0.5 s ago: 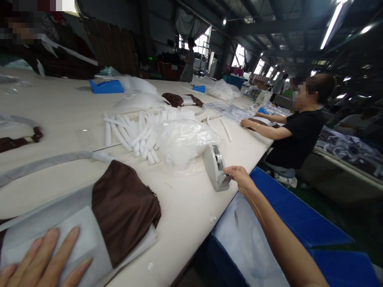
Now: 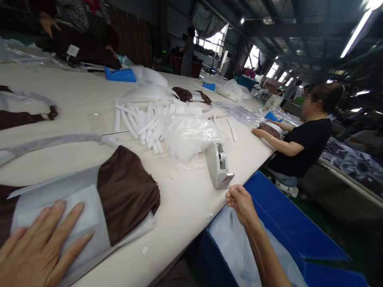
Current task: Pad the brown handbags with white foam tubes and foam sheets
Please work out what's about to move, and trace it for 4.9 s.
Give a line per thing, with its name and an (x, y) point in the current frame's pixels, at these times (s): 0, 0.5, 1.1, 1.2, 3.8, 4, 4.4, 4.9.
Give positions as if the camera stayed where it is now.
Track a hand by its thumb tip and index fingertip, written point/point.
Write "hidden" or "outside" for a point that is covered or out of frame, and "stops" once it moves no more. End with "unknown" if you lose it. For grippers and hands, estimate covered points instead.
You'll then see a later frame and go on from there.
piece of clear tape: (229, 189) (174, 192) (78, 198) (80, 197) hidden hidden hidden hidden
piece of clear tape: hidden hidden hidden hidden hidden (60, 232) (38, 213) (34, 224)

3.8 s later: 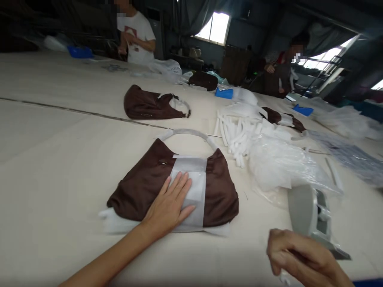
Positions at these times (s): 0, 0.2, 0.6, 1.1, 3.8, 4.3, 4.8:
bunch of white foam tubes: (332, 171) (332, 171) (332, 171) (332, 171) (332, 171) (313, 155) (349, 91)
piece of clear tape: hidden (199, 192) (182, 169) (182, 175) hidden hidden hidden
right hand: (275, 253)/(279, 273) (199, 193)/(203, 202) (191, 174)/(191, 176) (183, 173)/(181, 158) (331, 166)/(335, 168) (303, 163)/(305, 163) (312, 123)/(316, 122)

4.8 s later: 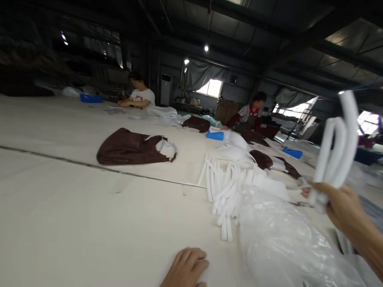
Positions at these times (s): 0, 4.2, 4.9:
brown handbag with buckled strap: (129, 149) outside outside

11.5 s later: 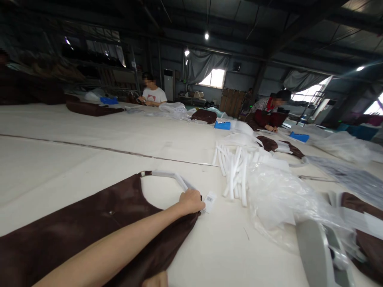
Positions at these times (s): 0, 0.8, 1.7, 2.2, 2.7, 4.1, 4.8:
brown handbag with buckled strap: (102, 239) (106, 240) (109, 234) (110, 233) (117, 223) (133, 215) (143, 204)
left hand: (203, 206)/(197, 204) (205, 200)/(200, 205) (204, 201)/(201, 201) (200, 193)/(193, 194) (194, 188)/(190, 191) (205, 216)/(202, 225) (205, 220)/(200, 232)

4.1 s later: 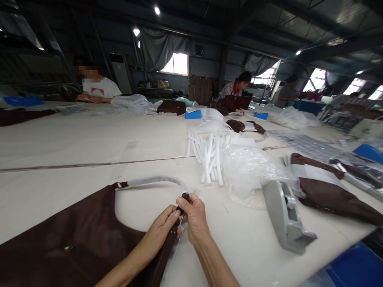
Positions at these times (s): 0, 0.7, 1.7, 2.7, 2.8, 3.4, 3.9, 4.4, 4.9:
brown handbag with buckled strap: (84, 243) (99, 225) (62, 266) (55, 277) (55, 280) (57, 280) (87, 245) (91, 244) (96, 238)
small white foam sheet: hidden hidden (191, 222) (178, 214) (180, 211) (176, 219) (170, 216) (165, 219) (174, 214)
left hand: (181, 210)/(180, 219) (181, 214)/(180, 227) (175, 216)/(179, 221) (177, 213)/(178, 213) (179, 216)/(177, 211) (177, 215)/(171, 215) (175, 215)/(169, 218) (170, 213)/(172, 211) (173, 212)/(180, 212)
right hand: (176, 199)/(181, 203) (246, 185)/(252, 192) (194, 213)/(196, 214) (184, 216)/(187, 207) (184, 217)/(187, 208) (193, 216)/(188, 216) (179, 212)/(175, 219) stops

